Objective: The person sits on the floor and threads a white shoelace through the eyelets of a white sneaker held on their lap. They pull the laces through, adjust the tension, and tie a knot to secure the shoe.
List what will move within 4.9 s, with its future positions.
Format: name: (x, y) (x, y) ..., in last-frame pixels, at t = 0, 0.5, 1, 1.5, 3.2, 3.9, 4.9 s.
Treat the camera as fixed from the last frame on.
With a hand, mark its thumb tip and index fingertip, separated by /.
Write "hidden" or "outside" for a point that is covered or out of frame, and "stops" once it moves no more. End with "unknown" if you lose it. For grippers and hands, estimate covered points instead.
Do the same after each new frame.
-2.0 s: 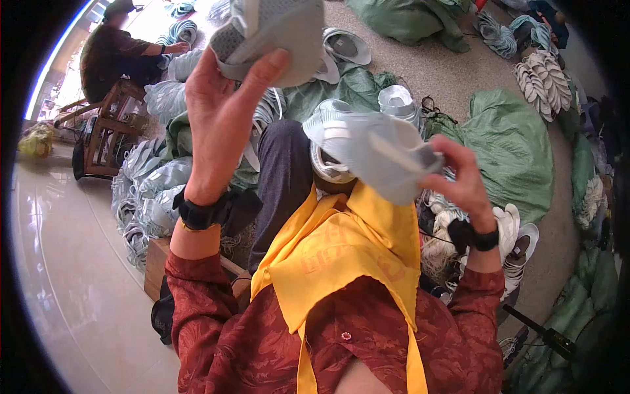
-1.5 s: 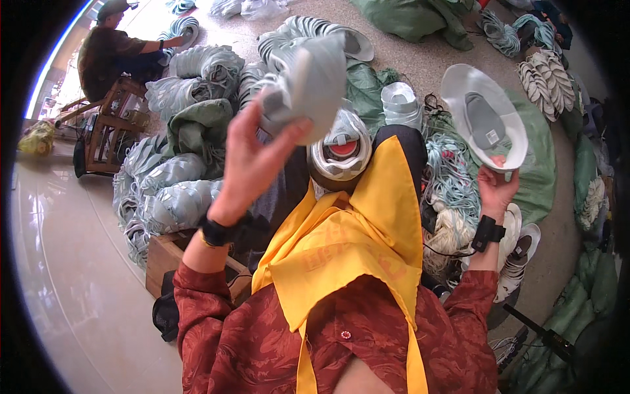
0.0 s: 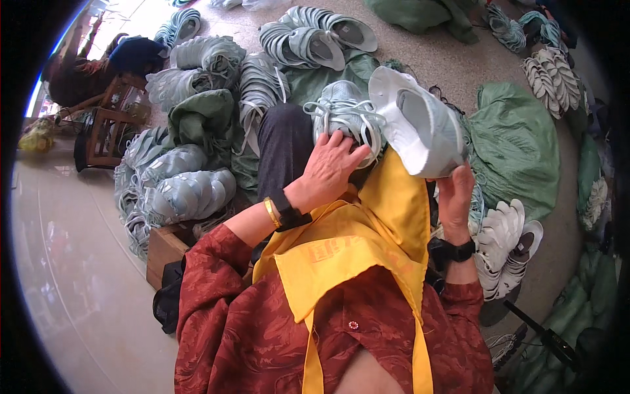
pale blue sneaker upper: (417, 123) (367, 127) (356, 130) (352, 130) (342, 134) (343, 132) (349, 127)
laced pale blue sneaker upper: (345, 120) (326, 114) hidden hidden hidden hidden hidden
pale flat shoelace: hidden hidden hidden hidden hidden (427, 145) (394, 147)
left hand: (348, 170)/(363, 152) (352, 180)/(362, 159) (341, 135)/(337, 121) (331, 153)/(334, 136) (311, 160)/(311, 147) (317, 155)/(313, 143) (338, 157)/(330, 163)
right hand: (459, 162)/(452, 144) (383, 183)/(391, 166) (362, 179)/(370, 157) (360, 191)/(359, 170) (409, 159)/(412, 155) (427, 145)/(425, 147) (454, 144)/(452, 144)

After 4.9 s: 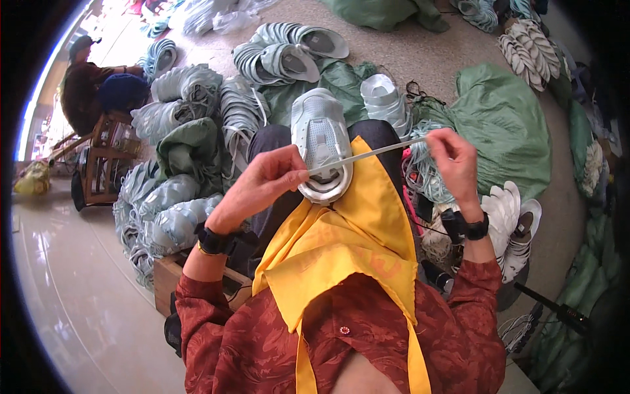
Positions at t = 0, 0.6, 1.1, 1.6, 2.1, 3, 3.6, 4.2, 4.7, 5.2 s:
pale flat shoelace: (366, 155) (366, 161) (336, 166) (343, 147) (346, 153) (323, 128) (323, 128) (318, 128) stops
left hand: (310, 175)/(304, 180) (320, 174)/(313, 176) (327, 169)/(320, 164) (309, 156)/(301, 144) (309, 164)/(301, 152) (319, 131)/(307, 124) (320, 129)/(303, 127) (310, 133)/(303, 130) (307, 131)/(301, 132) (311, 129)/(308, 124)
right hand: (430, 139)/(428, 140) (432, 137)/(430, 130) (342, 165)/(344, 156) (342, 155)/(348, 142) (346, 159)/(349, 150) (337, 129)/(340, 127) (332, 124)/(335, 124) (328, 126)/(331, 123) (325, 130)/(331, 127) (324, 124)/(326, 120)

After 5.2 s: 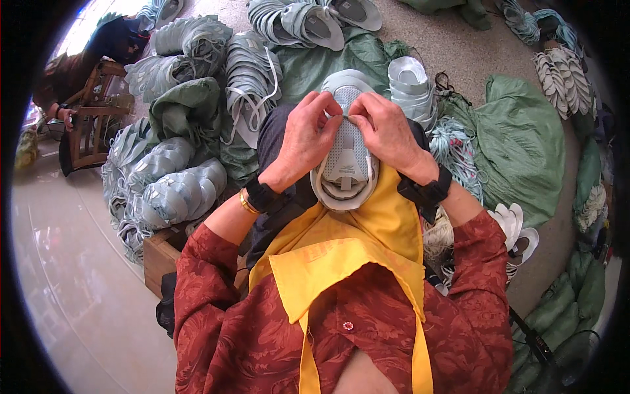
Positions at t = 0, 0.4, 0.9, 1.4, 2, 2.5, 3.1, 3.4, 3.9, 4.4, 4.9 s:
left hand: (338, 118)/(336, 112) (325, 115)/(324, 109) (265, 136)/(262, 132) (267, 134)/(263, 130) (172, 133)/(174, 133) (75, 173)/(77, 174) (91, 167)/(92, 167) (90, 168)/(89, 169) (94, 162)/(93, 163) (118, 126)/(118, 126) (301, 148)/(295, 150)
right hand: (354, 116)/(358, 112) (367, 119)/(369, 113) (393, 139)/(391, 128) (399, 139)/(398, 128) (448, 153)/(444, 146) (497, 181)/(494, 174) (556, 191)/(556, 185) (544, 212)/(544, 206) (545, 200)/(543, 198) (546, 176)/(543, 173) (391, 144)/(386, 134)

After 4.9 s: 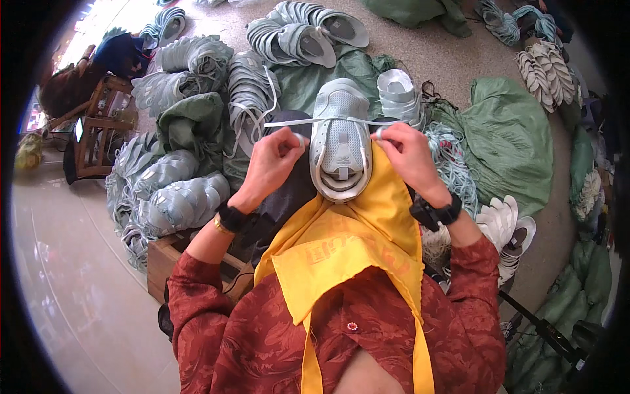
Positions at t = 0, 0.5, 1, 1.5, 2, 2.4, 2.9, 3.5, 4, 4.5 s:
left hand: (301, 149)/(296, 151) (313, 122)/(310, 124) (315, 122)/(311, 123) (321, 113)/(317, 115) (320, 116)/(315, 115) (325, 116)/(319, 115) (325, 116)/(322, 114) (337, 122)/(322, 118) (348, 127)/(332, 110) (343, 128)/(331, 111)
right hand: (381, 141)/(377, 133) (366, 118)/(359, 103) (364, 119)/(361, 112) (360, 120)/(360, 116) (361, 120)/(361, 116) (357, 121)/(359, 116) (359, 119)/(362, 119) (360, 128)/(363, 120) (366, 124)/(365, 116) (364, 127)/(362, 125)

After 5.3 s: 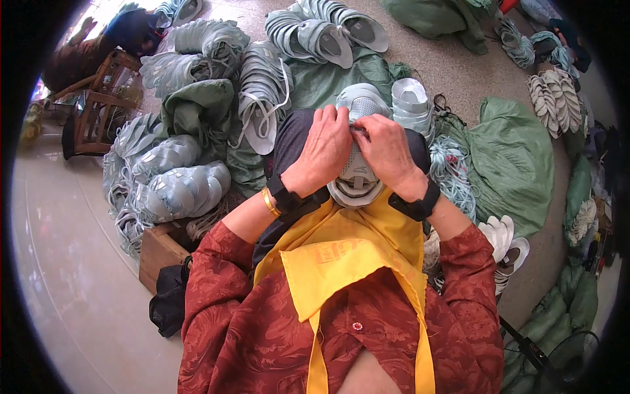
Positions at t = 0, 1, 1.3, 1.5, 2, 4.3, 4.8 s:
pale flat shoelace: (354, 126) (386, 162) (423, 145) (424, 117) (421, 112) (429, 77) (444, 106)
left hand: (344, 133)/(346, 120) (347, 132)/(348, 123) (402, 145)/(398, 134) (411, 132)/(405, 127) (414, 119)/(407, 122) (335, 110)/(330, 107) (365, 107)/(360, 101)
right hand: (356, 131)/(358, 126) (409, 185)/(411, 187) (448, 150)/(449, 150) (441, 125)/(436, 115) (428, 99)/(419, 89) unknown

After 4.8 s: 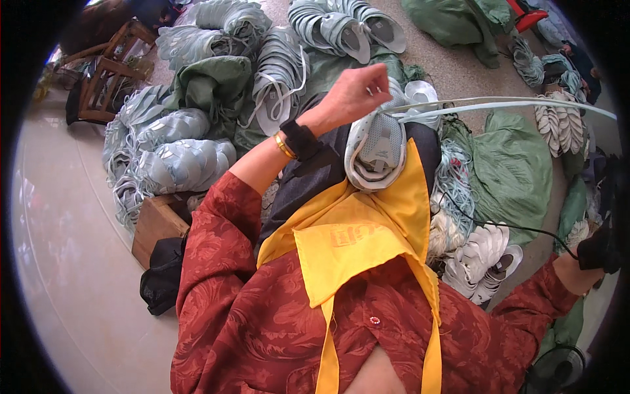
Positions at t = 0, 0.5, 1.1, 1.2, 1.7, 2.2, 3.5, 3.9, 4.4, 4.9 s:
pale flat shoelace: (463, 105) (472, 117) (358, 114) (365, 117) (377, 120) (379, 118) (383, 118) (387, 121) (385, 121) (379, 121)
left hand: (390, 97)/(385, 91) (388, 117)/(377, 110) (250, 84)/(248, 96) (233, 94)/(231, 107) (327, 106)/(322, 103) (363, 112)/(359, 109) (366, 109)/(363, 107) (367, 120)/(362, 115) (365, 124)/(353, 122) (337, 124)/(330, 121)

